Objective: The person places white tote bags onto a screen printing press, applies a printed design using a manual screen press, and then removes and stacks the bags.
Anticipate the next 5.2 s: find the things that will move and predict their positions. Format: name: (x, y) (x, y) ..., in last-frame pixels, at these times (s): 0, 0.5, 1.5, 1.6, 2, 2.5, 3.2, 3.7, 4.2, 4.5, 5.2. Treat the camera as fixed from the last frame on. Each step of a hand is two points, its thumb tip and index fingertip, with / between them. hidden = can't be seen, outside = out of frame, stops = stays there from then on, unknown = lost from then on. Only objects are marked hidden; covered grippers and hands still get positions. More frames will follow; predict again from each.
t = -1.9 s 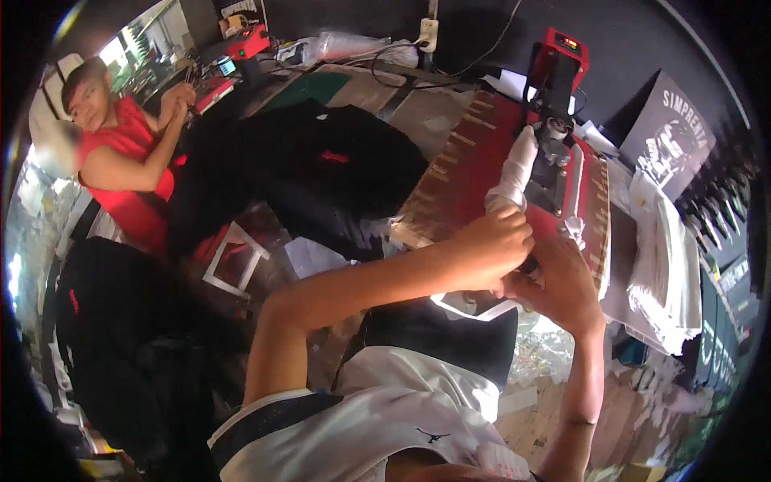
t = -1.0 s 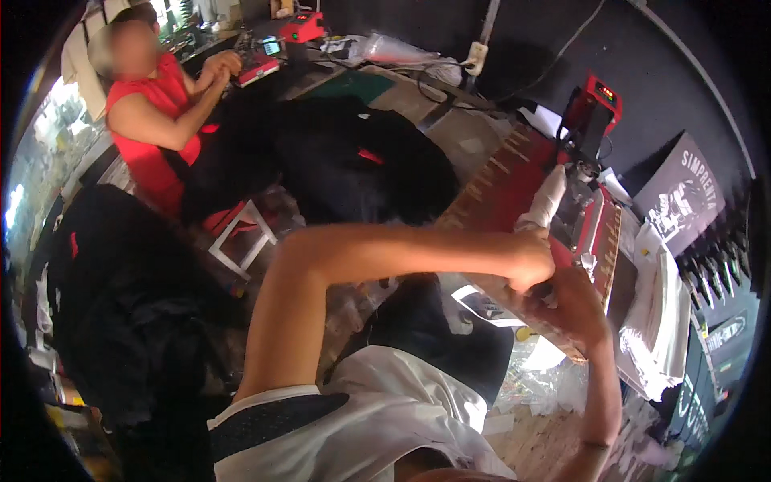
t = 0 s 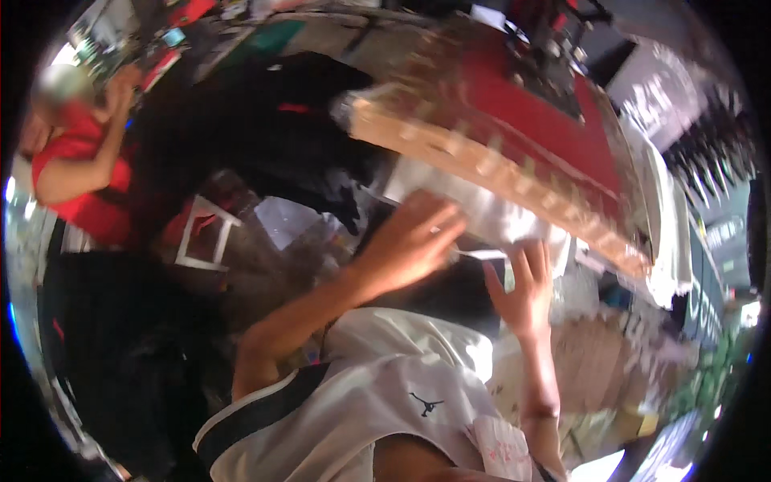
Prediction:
white tote bag: (476, 214) (490, 207) (493, 177) (493, 179) (492, 177) (498, 180) (513, 174) (508, 185) (517, 186) stops
translucent transfer film: hidden hidden (503, 163) (504, 162) (504, 154) (513, 161) (581, 308) (576, 285) (621, 330) (612, 336) (598, 334)
left hand: (444, 248)/(460, 224) (448, 245)/(457, 238) (438, 140)/(440, 128) (438, 139)/(441, 128) (436, 139)/(442, 128) (435, 141)/(442, 129) (530, 254)/(544, 226) (520, 304)/(538, 289) (550, 301)/(562, 278) (570, 307)/(573, 285) (558, 298)/(560, 291)
right hand: (491, 266)/(501, 246) (511, 262)/(514, 251) (461, 140)/(455, 137) (462, 139)/(457, 136) (470, 139)/(461, 137) (566, 186)/(565, 181) (613, 316)/(614, 311) (611, 294)/(609, 293) (680, 338)/(685, 344) (672, 341)/(681, 341) (655, 344)/(661, 341)

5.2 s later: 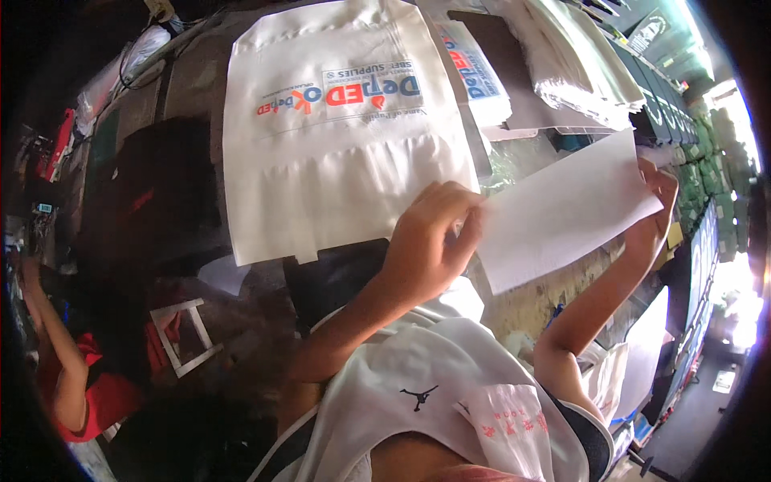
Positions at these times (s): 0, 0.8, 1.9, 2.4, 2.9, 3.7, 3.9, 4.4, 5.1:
white tote bag: (343, 127) (351, 134) (334, 143) (556, 162) (643, 420) (597, 416) (575, 413) (614, 393) (614, 393)
translucent transfer film: (566, 211) (473, 161) stops
left hand: (483, 216)/(481, 205) (387, 248)/(430, 235) (265, 252)/(263, 264) (425, 249)/(424, 241) (610, 359)/(604, 354) (575, 363)/(575, 359) (565, 348)/(566, 345) (520, 318)/(522, 314) (489, 282)/(486, 280)
right hand: (641, 192)/(645, 183) (503, 134)/(490, 116) (408, 35)/(414, 23) (698, 188)/(701, 156) (629, 451)/(629, 447) (568, 457)/(570, 458) (560, 457)/(559, 463) (640, 376)/(643, 379) (569, 61)/(581, 67)

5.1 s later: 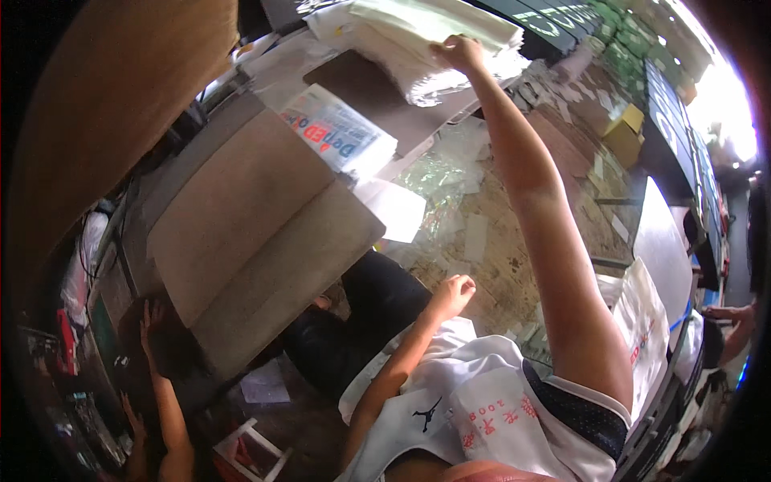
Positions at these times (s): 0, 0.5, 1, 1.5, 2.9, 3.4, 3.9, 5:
white tote bag: (434, 30) (425, 20) (354, 84) (304, 275) (244, 233) (251, 229) (239, 239) (239, 239)
translucent transfer film: hidden hidden hidden hidden (325, 125) (331, 125) (345, 263) (233, 218)
left hand: (473, 288)/(470, 287) (483, 284)/(481, 283) (384, 310)/(391, 288) (232, 304)/(219, 303) (305, 305)/(279, 266) (307, 304)/(276, 265) (343, 318)/(276, 240) (243, 252)/(226, 221)
right hand: (424, 50)/(440, 44) (447, 33)/(453, 35) (447, 93)/(451, 93) (357, 338)/(346, 312) (351, 145)/(367, 126) (368, 112)/(377, 106) (355, 210)/(334, 199) (260, 173)/(258, 147)

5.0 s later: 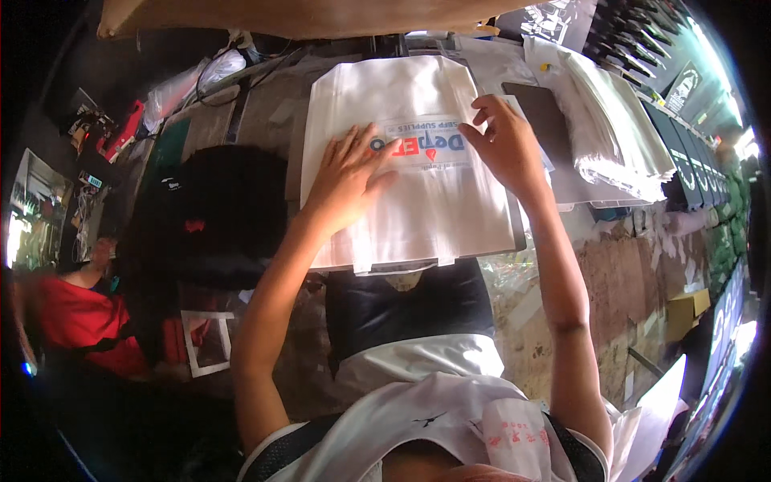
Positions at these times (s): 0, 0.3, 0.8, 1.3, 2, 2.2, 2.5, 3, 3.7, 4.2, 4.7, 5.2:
red heat press top with cloth-wrapped handle: (325, 14) (325, 14) (380, 0) (382, 1) (382, 14) (370, 18) (383, 99) (400, 151) (405, 173) (398, 181) (395, 170) (401, 153)
left hand: (393, 177)/(397, 142) (384, 178)/(389, 142) (392, 178)/(396, 142) (396, 180)/(399, 143) (390, 162)/(394, 126) (376, 161)/(379, 128) (339, 354)/(359, 309) (433, 116)/(434, 77) (441, 170)/(437, 159) (449, 177)/(424, 185) (437, 171)/(428, 165) (438, 184)/(430, 170)
right hand: (464, 131)/(475, 111) (570, 229)/(562, 199) (616, 171)/(606, 155) (456, 70)/(457, 68) (608, 157)/(604, 154) (624, 188)/(620, 184) (592, 184)/(588, 183) (403, 195)/(416, 186) (407, 220)/(412, 204) (408, 212)/(414, 201) (400, 222)/(408, 205) (399, 234)/(405, 214)

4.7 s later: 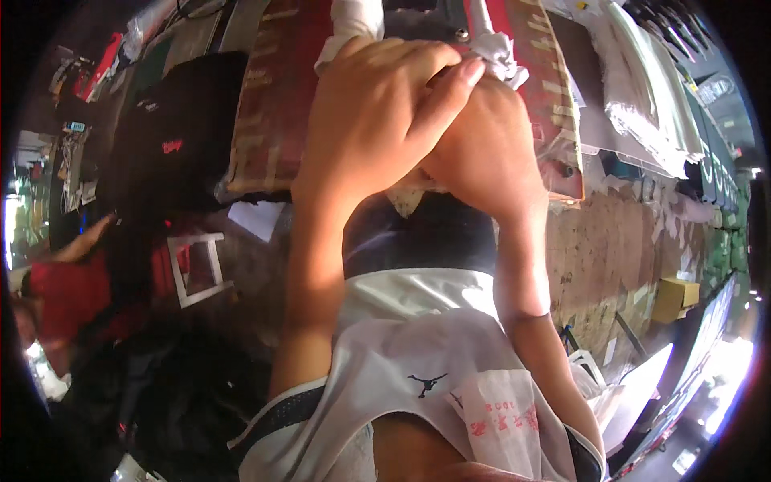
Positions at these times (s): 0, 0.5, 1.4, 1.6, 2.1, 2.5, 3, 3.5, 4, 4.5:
red heat press top with cloth-wrapped handle: (404, 78) (420, 42) (429, 18) (433, 14) (375, 16) (389, 31) (376, 45) (382, 34) (426, 23) (455, 30)
left hand: (467, 71)/(452, 65) (466, 88)/(454, 72) (426, 80)/(444, 72) (427, 80)/(447, 71) (471, 113)/(460, 72) unknown
right hand: (407, 133)/(420, 112) (405, 147)/(415, 123) (403, 133)/(412, 121) (407, 131)/(413, 117) (419, 128)/(430, 111) (413, 110)/(437, 120) (424, 117)/(432, 92) (423, 127)/(431, 95) (534, 395)/(494, 392) (627, 407)/outside

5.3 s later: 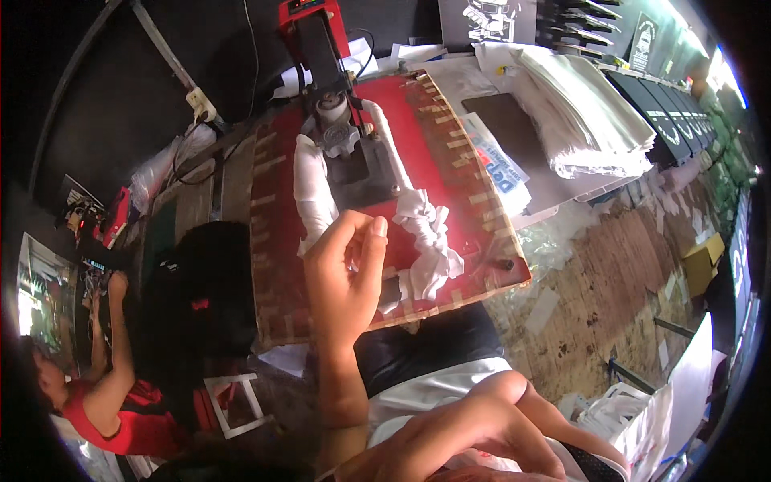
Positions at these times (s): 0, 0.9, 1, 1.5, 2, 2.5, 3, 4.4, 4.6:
red heat press top with cloth-wrapped handle: (367, 193) (384, 203) (387, 203) (388, 201) (378, 197) (375, 203) (370, 199) (367, 168) (367, 168)
left hand: (382, 221)/(376, 239) (388, 219)/(381, 235) (390, 221)/(381, 239) (389, 223)/(382, 240) (401, 226)/(389, 244) (405, 319)/(386, 280) (402, 317)/(392, 278) (406, 324)/(414, 298) (412, 334)/(420, 317)
right hand: outside (506, 475)/outside (488, 477)/outside (509, 448)/(442, 463) (529, 463)/(441, 473) (407, 289)/(403, 270) (420, 302)/(414, 286) (467, 321)/(462, 313) (455, 329)/(456, 318)

